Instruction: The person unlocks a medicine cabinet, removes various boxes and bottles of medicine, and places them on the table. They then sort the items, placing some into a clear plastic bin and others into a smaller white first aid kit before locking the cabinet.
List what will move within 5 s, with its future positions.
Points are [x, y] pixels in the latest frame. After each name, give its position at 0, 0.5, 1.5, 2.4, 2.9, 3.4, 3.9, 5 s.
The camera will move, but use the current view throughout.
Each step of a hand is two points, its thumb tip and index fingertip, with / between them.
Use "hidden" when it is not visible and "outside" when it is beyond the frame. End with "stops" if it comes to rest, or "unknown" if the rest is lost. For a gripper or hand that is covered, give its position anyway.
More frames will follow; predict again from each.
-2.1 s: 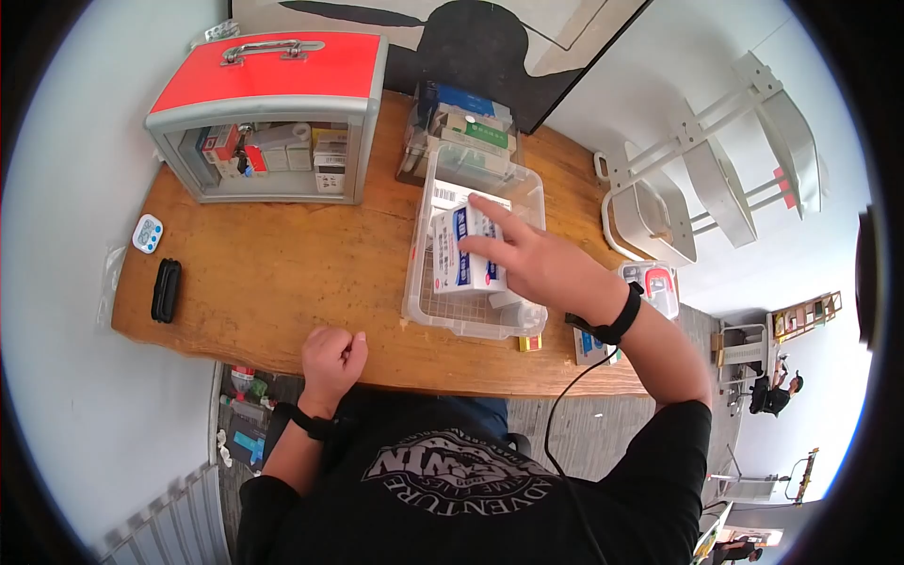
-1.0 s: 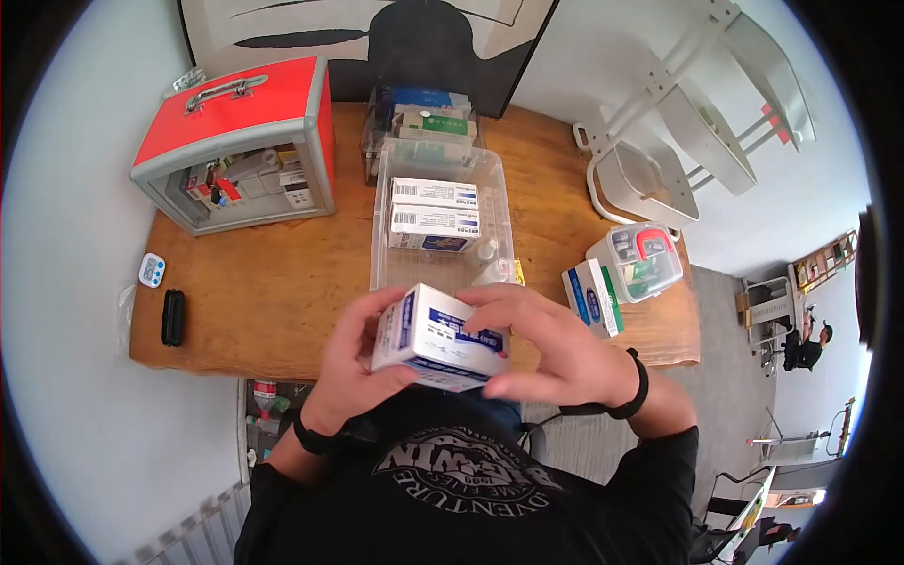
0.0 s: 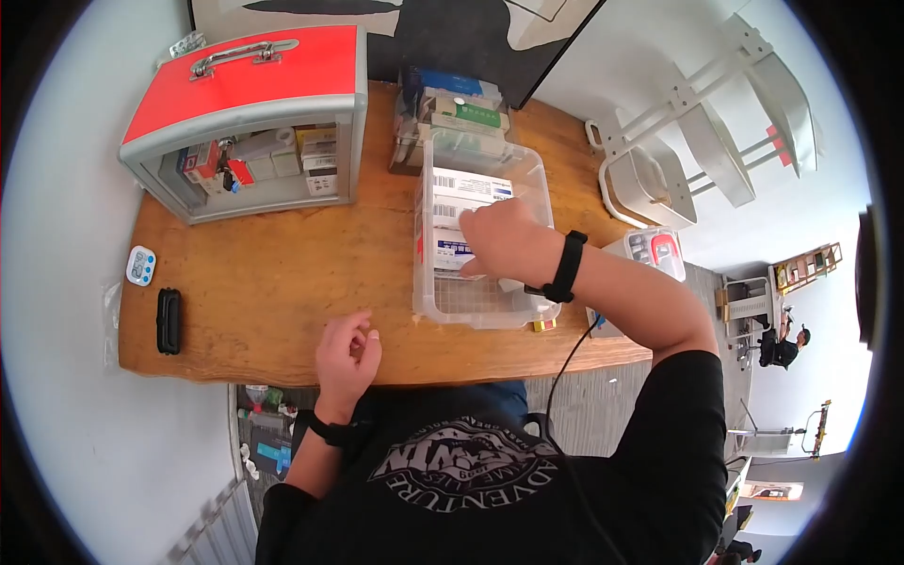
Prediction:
long yellow medicine box: [544, 323] [544, 323] [552, 294] [567, 296] [567, 296] [596, 267] [455, 174] [444, 173]
flat white box with light blue stripe: [599, 323] [599, 323] [599, 323] [599, 323] [599, 323] [599, 323] hidden [635, 274]
left hand: [369, 333]/[366, 315] [376, 336]/[374, 323] stops
right hand: [473, 278]/[484, 238] [489, 282]/[503, 262] [545, 329]/[564, 296] [578, 326]/[595, 306] [584, 325]/[599, 302] [596, 305]/[612, 283] [517, 193]/[506, 180] [654, 305]/[664, 293]

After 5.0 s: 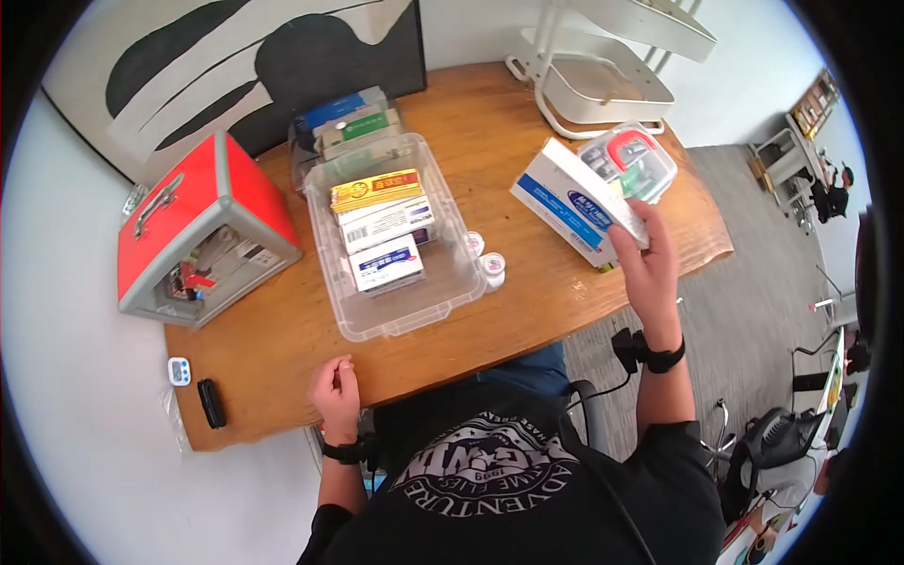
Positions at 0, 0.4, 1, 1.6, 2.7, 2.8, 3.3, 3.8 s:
long yellow medicine box: [376, 191] [376, 191] [376, 191] [365, 186] [353, 153] [358, 122] [374, 196] [375, 187]
flat white box with light blue stripe: [573, 202] [390, 218] [384, 229] [384, 234] [408, 219] [405, 213] [372, 179] [385, 202]
left hand: [345, 363]/[347, 358] [338, 354]/[344, 350] [338, 351]/[344, 348] [372, 288]/[360, 253] [374, 272]/[386, 204] [374, 263]/[387, 189] [366, 230]/[361, 190] [339, 222]/[346, 198]
right hand: [612, 227]/[622, 207] [439, 217]/[437, 179] [396, 194]/[400, 195] [397, 204]/[397, 199] [388, 162]/[385, 150] [392, 148]/[393, 133] [401, 211]/[399, 189] [404, 195]/[382, 180]

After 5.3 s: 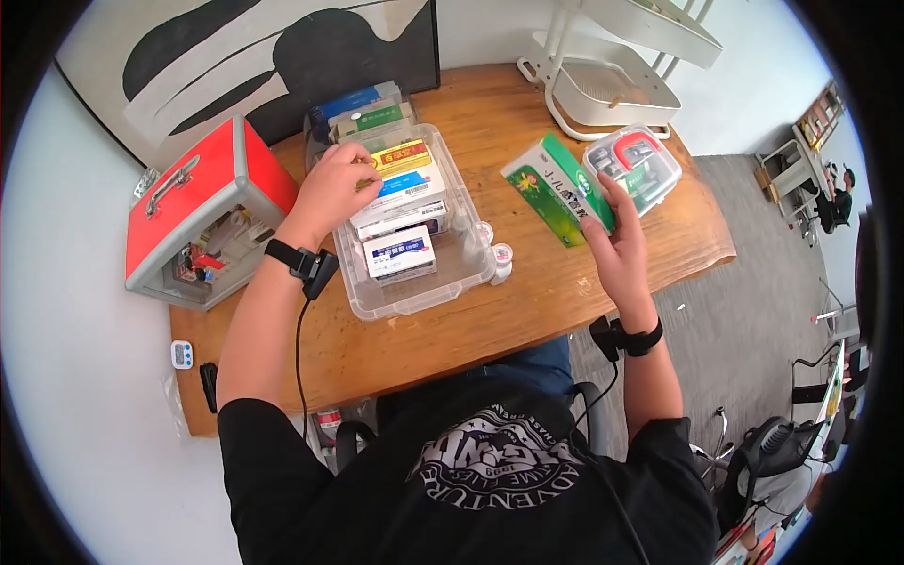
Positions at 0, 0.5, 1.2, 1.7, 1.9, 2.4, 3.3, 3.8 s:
green 999 medicine box with flower picture: [559, 191] [409, 259] [419, 276] stops
white pill bottle with tan label: [500, 261] [500, 261] [500, 261] [501, 260] [502, 260] [536, 251] [550, 302] [522, 314]
left hand: [376, 185]/[373, 181] [375, 179]/[372, 173] [375, 176]/[371, 171] [374, 178]/[372, 175] [375, 178]/[373, 175] [475, 234]/[476, 215] [531, 351]/[547, 293] [522, 336]/[522, 283]
right hand: [584, 218]/[599, 175] [443, 250]/[405, 207] [511, 237]/[496, 201] [488, 259]/[480, 214] [501, 262]/[498, 213] [535, 259]/[535, 225] [556, 314]/[561, 239] [560, 313]/[546, 257]

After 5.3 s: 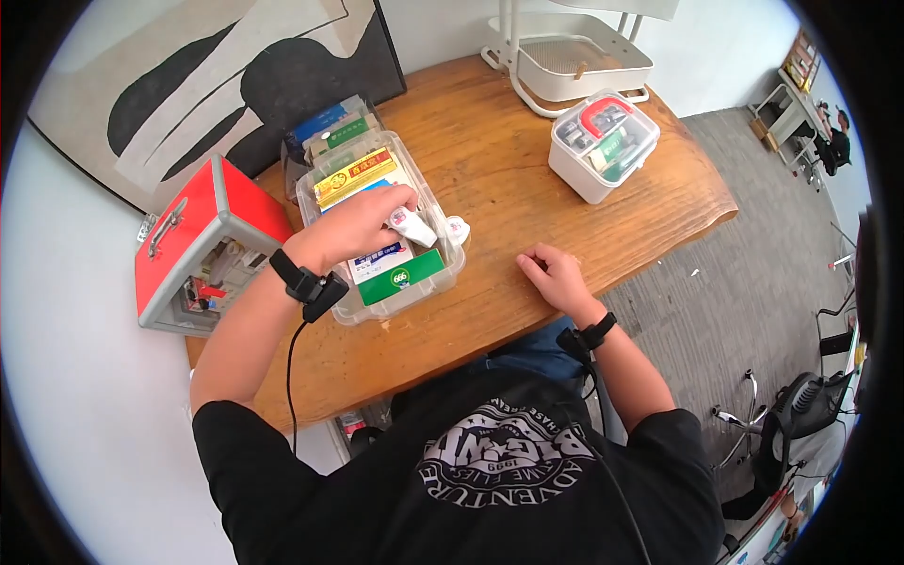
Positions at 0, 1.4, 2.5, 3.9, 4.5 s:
white pill bottle with tan label: [456, 230] [354, 250] [447, 83] stops
slim white spray bottle: hidden hidden [451, 136] [482, 276] [482, 276]
clear plastic bin: [380, 229] [380, 229] [380, 229] [473, 227] [441, 103]
left hand: [404, 235]/[411, 211] [341, 298]/[317, 254] [336, 301]/[330, 259] [467, 324]/[428, 254] [426, 145]/[408, 127]
right hand: [521, 259]/[524, 260] [379, 252]/[385, 230] [439, 158]/[445, 145] [518, 306]/[542, 249] [473, 140]/[489, 118]

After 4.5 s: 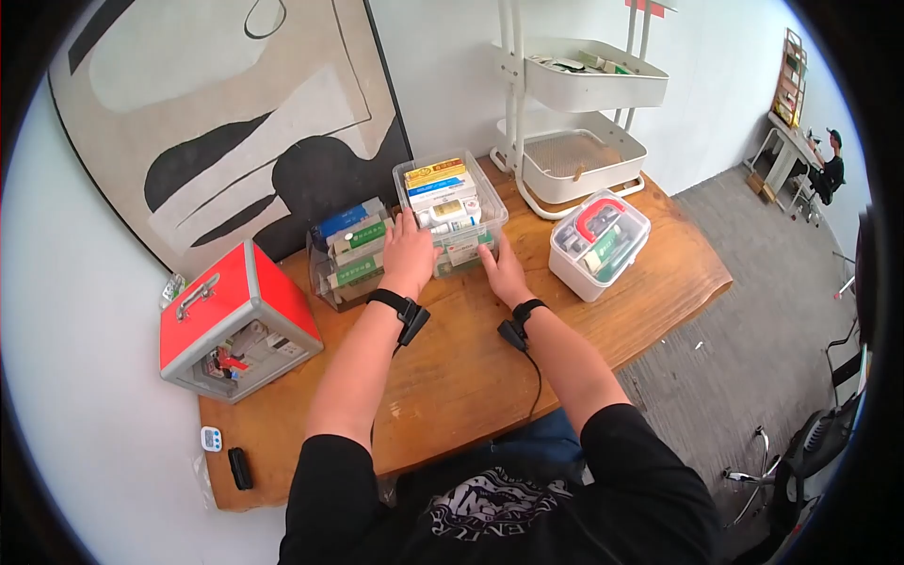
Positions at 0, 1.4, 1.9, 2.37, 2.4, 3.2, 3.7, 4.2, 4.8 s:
clear plastic bin: [452, 212] [450, 210] [468, 199] stops
white first aid kit with clear lid and red handle: [599, 244] [574, 266] [518, 305] [513, 311] [513, 311] [428, 342] [436, 344] [433, 342] [432, 352]
left hand: [438, 252]/[422, 235] [443, 242]/[428, 221] [460, 230]/[456, 208] [464, 229]/[453, 197] [461, 230]/[447, 198] [406, 400]/[380, 364] [404, 400]/[379, 366] [407, 406]/[371, 364] [339, 323]/[355, 304]
right hand: [479, 248]/[494, 226] [610, 235]/[612, 236] [559, 273]/[568, 265] [552, 283]/[566, 274] [552, 284]/[566, 275] [502, 346]/[493, 331] [501, 354]/[496, 345] [489, 378]/[499, 323] [463, 264]/[458, 253]

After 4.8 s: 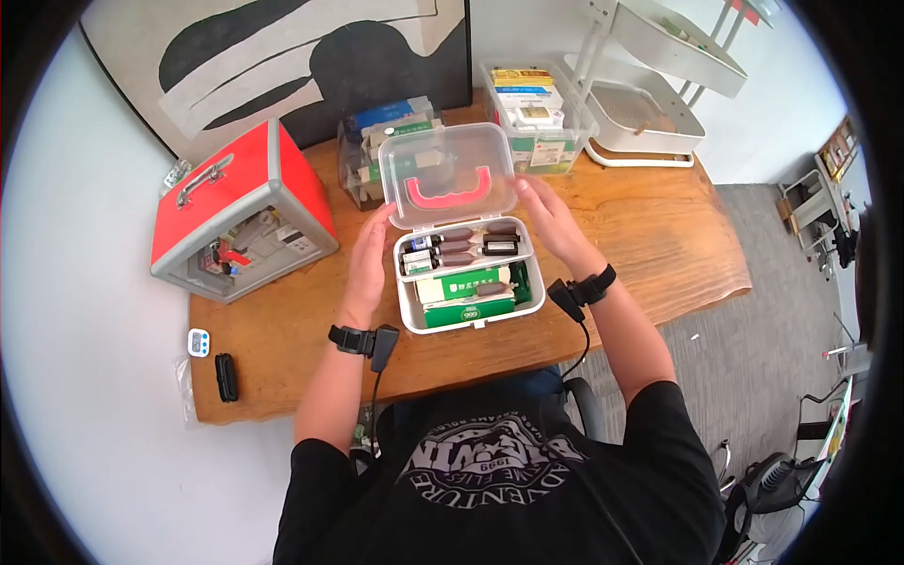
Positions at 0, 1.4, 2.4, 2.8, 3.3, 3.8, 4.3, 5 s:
narrow white tray of vials: [460, 250] [457, 252] [586, 240] stops
small brown vial: [490, 288] [490, 288] [490, 288] [490, 288] [537, 253] [580, 219] [602, 246] hidden
bunch of green and cream medicine boxes: [465, 297] [465, 297] [465, 297] [465, 297] [465, 297] [465, 297] [465, 297] [459, 278]
left hand: [370, 221]/[389, 203] [422, 282]/[399, 232] [396, 307]/[392, 276] [395, 308]/[393, 280] stops
right hand: [525, 182]/[516, 170] [500, 264]/[478, 214] [594, 271]/[616, 240] [531, 289]/[530, 268] [501, 297]/[497, 289] [584, 234]/[589, 217] [599, 241]/[607, 237] [488, 282]/[463, 246]

